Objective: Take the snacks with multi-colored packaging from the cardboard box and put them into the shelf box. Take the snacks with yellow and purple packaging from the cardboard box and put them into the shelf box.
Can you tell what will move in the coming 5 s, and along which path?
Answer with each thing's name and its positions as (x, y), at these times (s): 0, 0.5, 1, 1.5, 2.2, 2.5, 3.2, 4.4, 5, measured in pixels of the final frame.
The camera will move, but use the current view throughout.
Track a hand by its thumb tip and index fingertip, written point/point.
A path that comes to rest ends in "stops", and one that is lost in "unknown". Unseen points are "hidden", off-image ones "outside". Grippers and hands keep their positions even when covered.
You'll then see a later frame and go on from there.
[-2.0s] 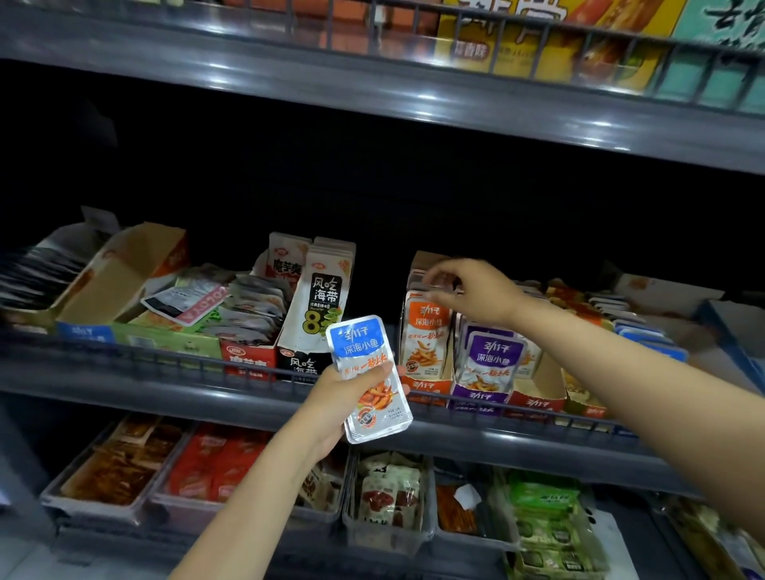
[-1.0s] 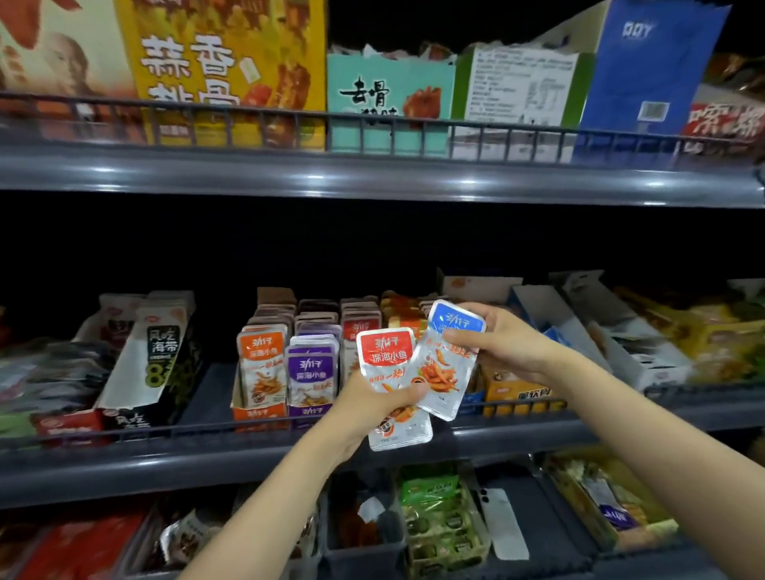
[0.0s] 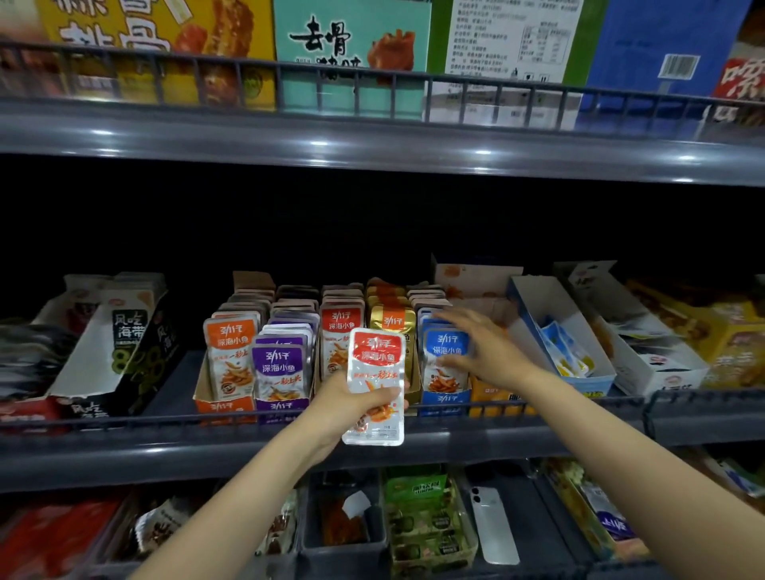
red and white snack packet: (375, 386) (371, 339) (372, 312) (359, 331) (357, 346) (357, 345) (358, 333) stops
left hand: (398, 391)/(396, 378) (337, 340)/(354, 341) (311, 343)/(317, 321) (310, 373)/(300, 309) (311, 374)/(301, 312) (310, 374)/(299, 313) (289, 454)/(277, 388) outside outside
right hand: (440, 357)/(435, 308) (372, 324)/(367, 280) (364, 303)/(364, 263) (343, 316)/(343, 289) (336, 338)/(335, 301) (336, 341)/(336, 301) (343, 430)/(341, 371) outside outside

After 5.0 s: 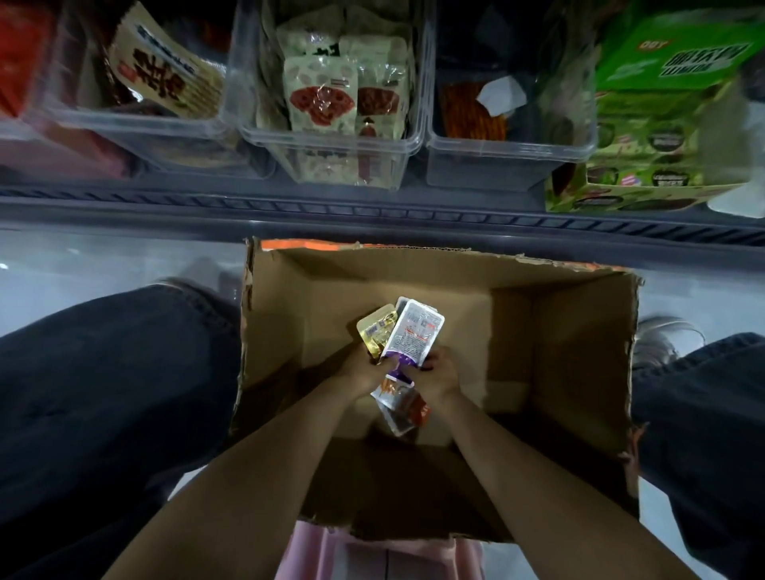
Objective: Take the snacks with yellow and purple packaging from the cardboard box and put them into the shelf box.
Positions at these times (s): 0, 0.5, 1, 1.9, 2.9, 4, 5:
gold snack packet: (378, 331) (377, 305) (381, 305) hidden hidden hidden hidden
purple and white snack packet: (411, 336) (409, 328) (441, 329) hidden hidden hidden hidden
left hand: (394, 361)/(390, 351) (405, 352)/(396, 333) (432, 328)/(416, 305) unknown
right hand: (399, 371)/(414, 362) (410, 353)/(424, 340) (463, 387)/(457, 341) unknown

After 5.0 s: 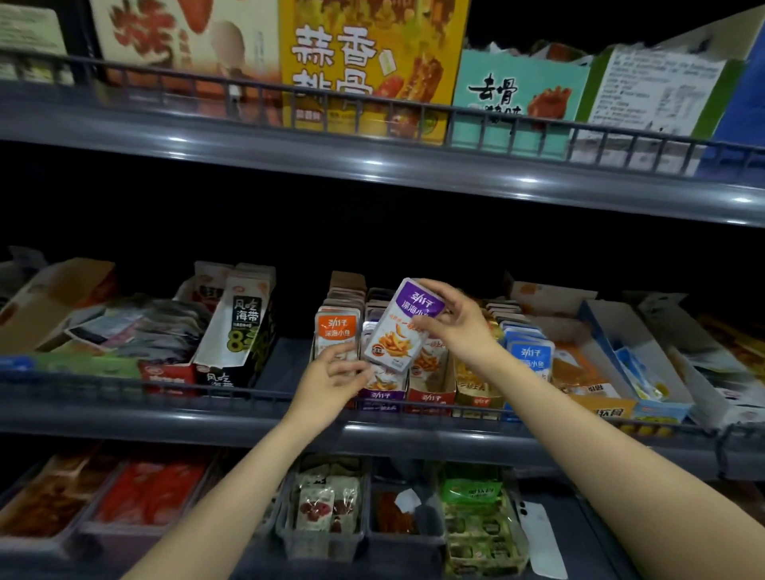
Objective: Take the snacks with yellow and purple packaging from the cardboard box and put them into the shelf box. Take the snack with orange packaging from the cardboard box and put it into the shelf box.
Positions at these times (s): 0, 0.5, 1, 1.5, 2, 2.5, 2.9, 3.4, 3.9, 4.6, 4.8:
purple and white snack packet: (402, 325) (384, 359) (384, 368) stops
left hand: (373, 372)/(359, 343) (373, 387)/(361, 343) (375, 391)/(359, 347) (352, 566)/(341, 508) outside outside outside outside outside outside outside
right hand: (413, 320)/(418, 281) (387, 362)/(378, 323) (392, 371)/(390, 324) (417, 571)/(413, 510) outside outside outside outside outside outside outside

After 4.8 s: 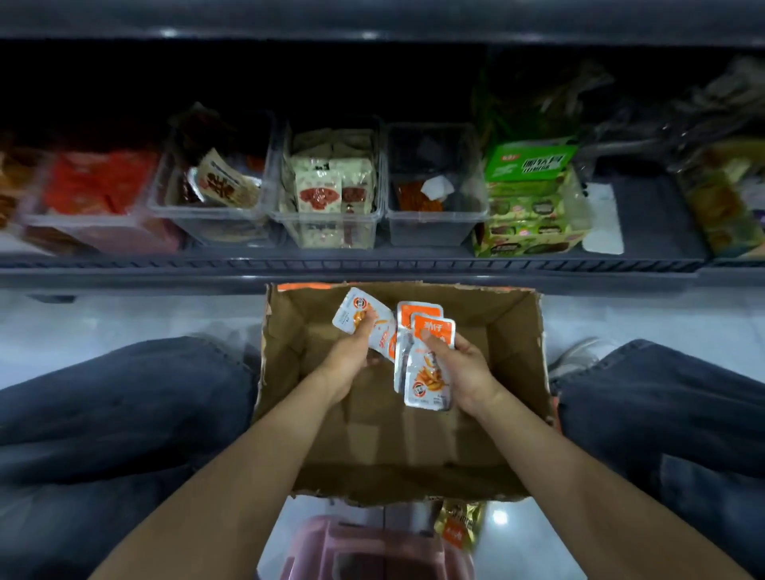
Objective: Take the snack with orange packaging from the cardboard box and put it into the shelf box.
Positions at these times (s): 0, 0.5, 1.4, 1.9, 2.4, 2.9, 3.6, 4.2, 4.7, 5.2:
orange and white snack packets: (409, 349) (424, 229) outside outside outside hidden hidden outside outside outside
left hand: (372, 310)/(386, 324) (373, 199)/(387, 200) outside outside unknown
right hand: (417, 335)/(420, 335) (456, 201)/(441, 197) outside outside unknown

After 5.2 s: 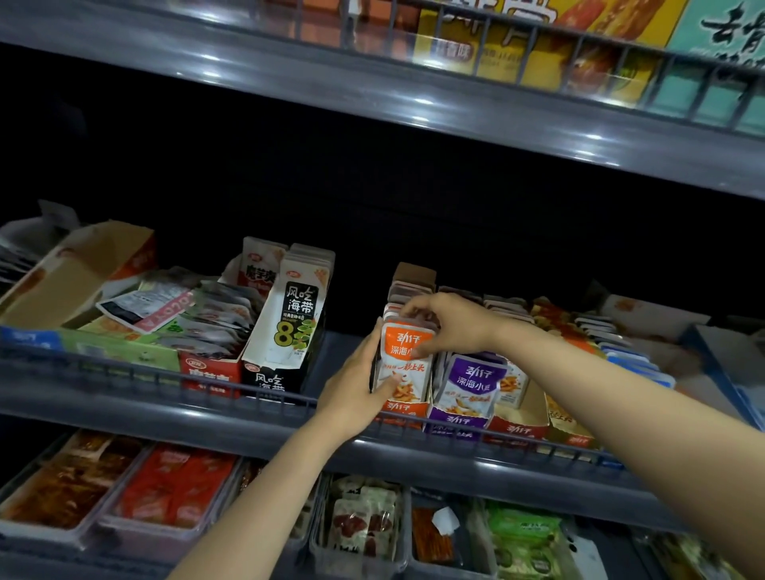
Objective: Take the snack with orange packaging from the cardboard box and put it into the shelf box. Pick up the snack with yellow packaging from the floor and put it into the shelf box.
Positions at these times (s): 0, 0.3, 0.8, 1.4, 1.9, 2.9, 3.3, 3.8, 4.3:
left hand: (401, 375)/(385, 313) (403, 372)/(384, 311) (405, 374)/(378, 313) outside/(437, 538) outside outside outside outside outside
right hand: (409, 353)/(396, 317) (412, 343)/(401, 310) (433, 327)/(426, 301) (581, 571)/(575, 512) outside outside outside outside outside

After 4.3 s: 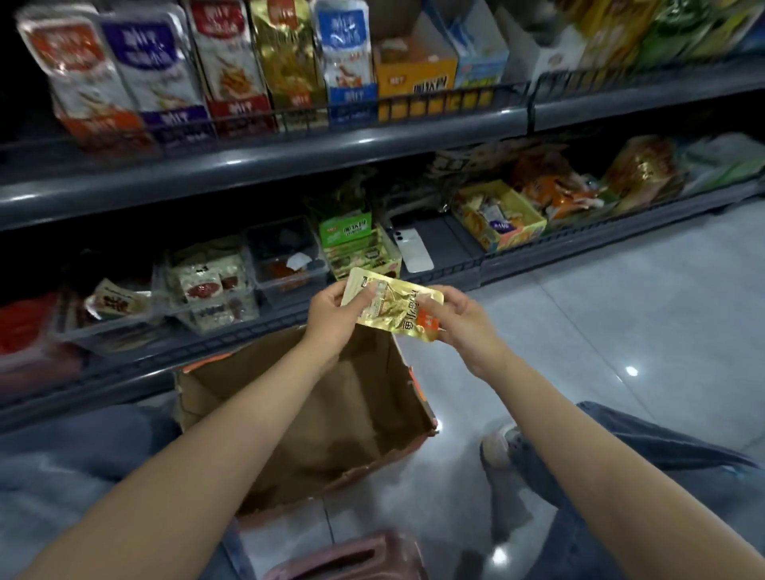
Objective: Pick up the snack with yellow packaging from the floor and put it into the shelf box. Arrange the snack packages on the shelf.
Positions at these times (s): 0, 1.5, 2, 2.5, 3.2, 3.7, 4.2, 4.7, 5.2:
orange and white snack packets: (79, 66) (79, 66) (79, 66) (79, 66) (79, 66) (79, 66) (78, 72) (89, 77) (94, 80)
gold snack packet: (393, 304) (257, 4) (279, 31) (280, 40) (256, 8) stops
left hand: (377, 286)/(375, 283) (226, 21)/(248, 29) (281, 47)/(253, 12) (281, 58)/(252, 13) outside (71, 69)/(13, 1) (109, 96)/(42, 17) (121, 107)/outside (123, 108)/(37, 30)
right hand: (417, 299)/(415, 295) outside (284, 15)/outside (292, 44)/outside outside (67, 43)/(84, 9) (63, 41)/outside (69, 69)/(74, 14) (84, 89)/(27, 2)

